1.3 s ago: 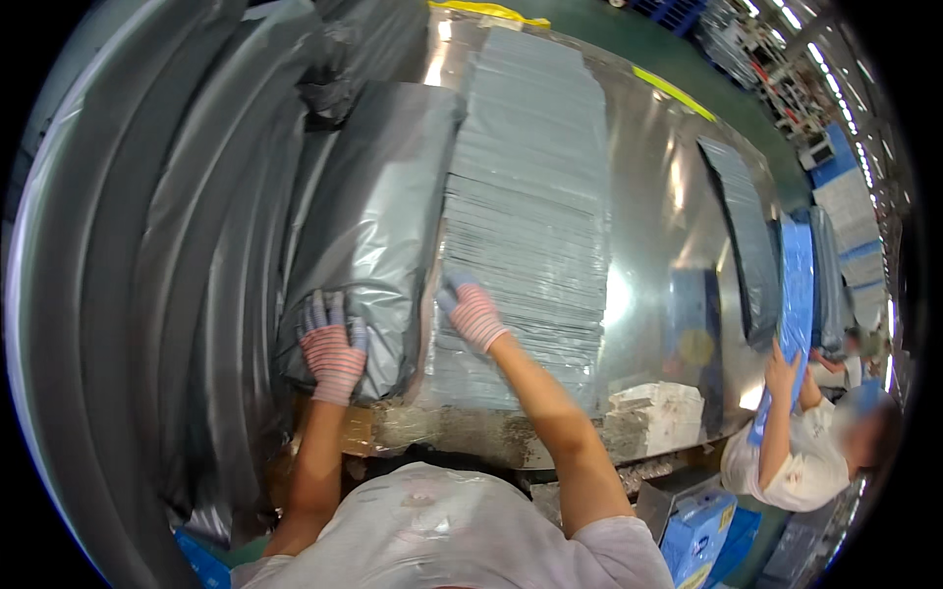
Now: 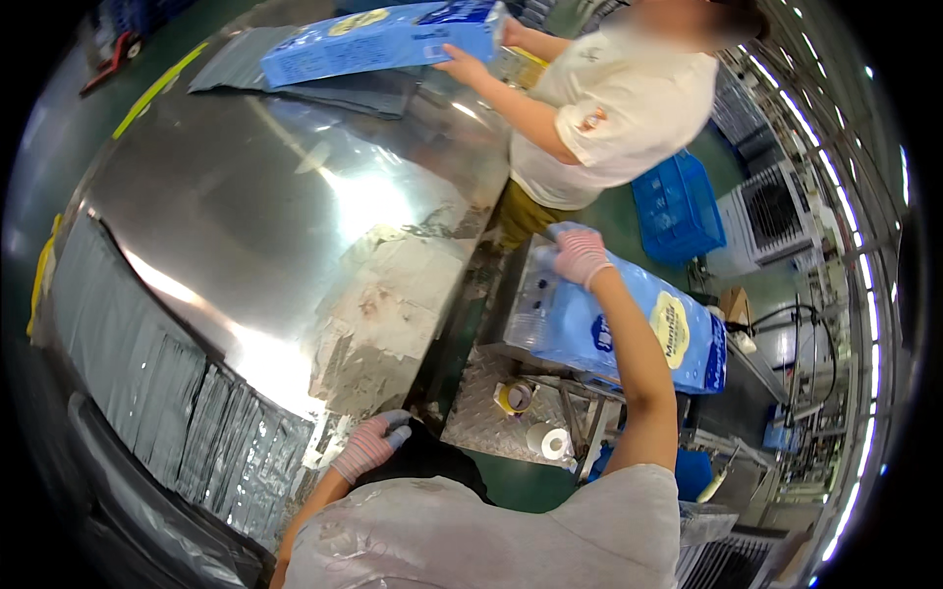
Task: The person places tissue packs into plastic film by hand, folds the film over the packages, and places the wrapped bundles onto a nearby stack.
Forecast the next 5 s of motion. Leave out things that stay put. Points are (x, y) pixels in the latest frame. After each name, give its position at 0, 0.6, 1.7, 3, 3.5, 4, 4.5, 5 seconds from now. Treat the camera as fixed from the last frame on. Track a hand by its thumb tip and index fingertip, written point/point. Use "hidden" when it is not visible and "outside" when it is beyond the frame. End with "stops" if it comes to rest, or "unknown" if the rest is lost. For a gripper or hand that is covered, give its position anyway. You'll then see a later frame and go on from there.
blue Manhua tissue pack: (625, 320) (635, 317) (188, 356) (221, 444) (209, 460) (207, 450) stops
gray plastic film bag: (121, 327) (121, 327) (121, 327) (121, 327) (121, 327) (94, 306) (90, 317) (102, 309)
left hand: (405, 431)/(404, 415) (325, 444)/(324, 433) (249, 477)/(260, 456) (254, 511)/(246, 496) (209, 499)/(201, 491) (145, 442)/(131, 436) (103, 411)/(91, 410) (133, 416)/(136, 414)
right hand: (534, 251)/(548, 229) (529, 264)/(528, 260) (221, 276)/(237, 252) (276, 401)/(285, 403) (222, 394)/(230, 381) (156, 304)/(158, 298) (132, 312)/(134, 308) (160, 317)/(158, 313)

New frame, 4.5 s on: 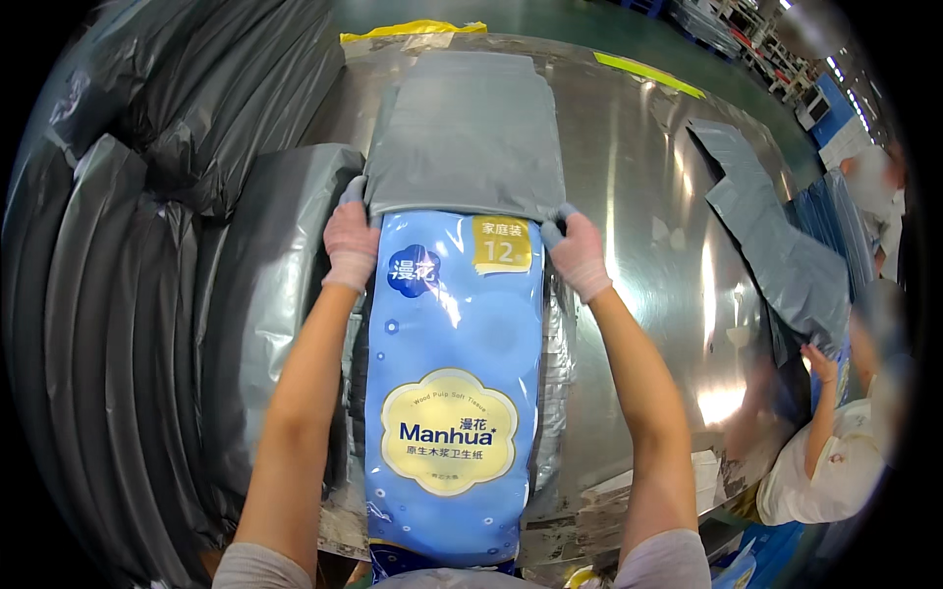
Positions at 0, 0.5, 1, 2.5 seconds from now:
gray plastic film bag: (466, 140) (470, 146) (458, 248) (442, 430)
left hand: (375, 211)/(361, 187) (379, 243)/(379, 243) (368, 387)/(362, 378) (447, 555)/(449, 543)
right hand: (548, 231)/(550, 228) (538, 257)/(537, 249) (534, 406)/(535, 402) (511, 535)/(517, 525)

